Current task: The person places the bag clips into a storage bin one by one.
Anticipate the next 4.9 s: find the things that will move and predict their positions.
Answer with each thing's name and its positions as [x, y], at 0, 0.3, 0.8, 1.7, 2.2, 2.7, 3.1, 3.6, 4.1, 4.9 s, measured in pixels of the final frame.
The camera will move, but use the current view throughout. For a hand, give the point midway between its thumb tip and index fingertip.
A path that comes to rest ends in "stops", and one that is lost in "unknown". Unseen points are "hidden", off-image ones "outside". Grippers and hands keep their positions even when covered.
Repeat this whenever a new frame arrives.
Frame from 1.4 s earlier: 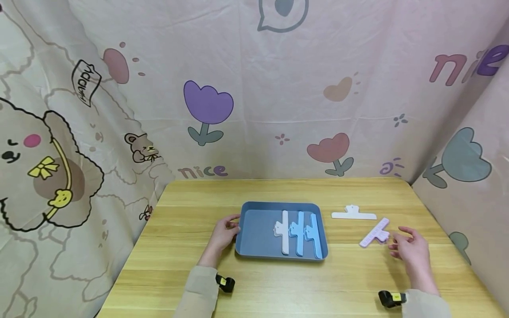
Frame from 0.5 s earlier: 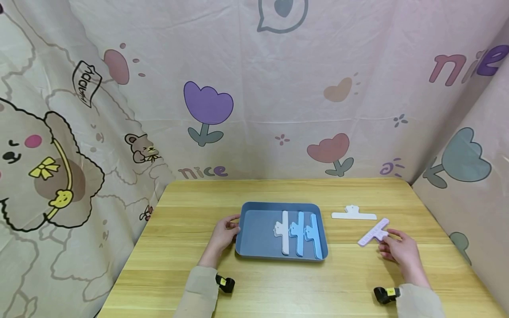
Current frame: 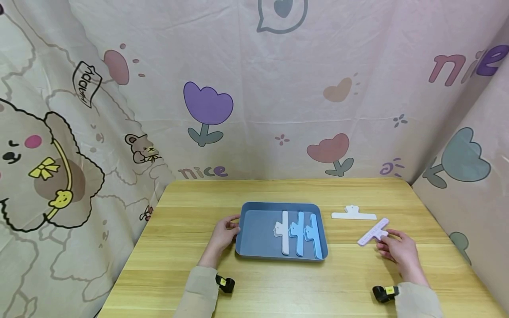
purple bag clip: [375, 232] [374, 232] [365, 221] [313, 218] [284, 223] [263, 228] [252, 232] stops
right hand: [384, 236] [384, 235] [374, 223] [319, 216] [287, 219] [263, 223] [251, 227] [247, 228] [245, 228] [266, 223]

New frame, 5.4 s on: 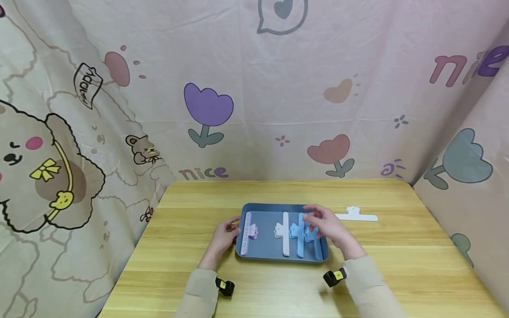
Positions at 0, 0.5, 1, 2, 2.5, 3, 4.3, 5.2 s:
white bag clip: [355, 216] [355, 216] [355, 216] [352, 216] [352, 217] [352, 221] [345, 230] [345, 228]
right hand: [300, 214] [330, 206] [356, 200] [359, 204] [357, 207] [362, 211] [350, 227] [351, 224]

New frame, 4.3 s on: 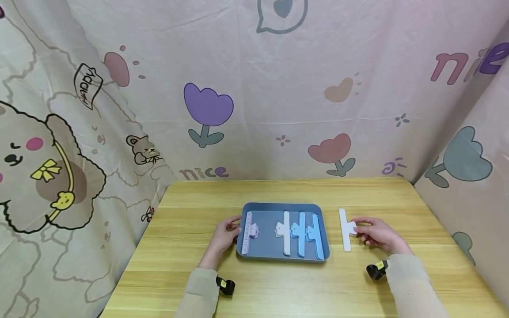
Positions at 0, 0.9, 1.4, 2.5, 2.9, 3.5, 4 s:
white bag clip: [346, 230] [346, 227] [337, 216] [279, 226] [271, 229] [266, 233] [263, 233]
right hand: [351, 227] [352, 224] [342, 213] [280, 222] [272, 224] [265, 229] [263, 229]

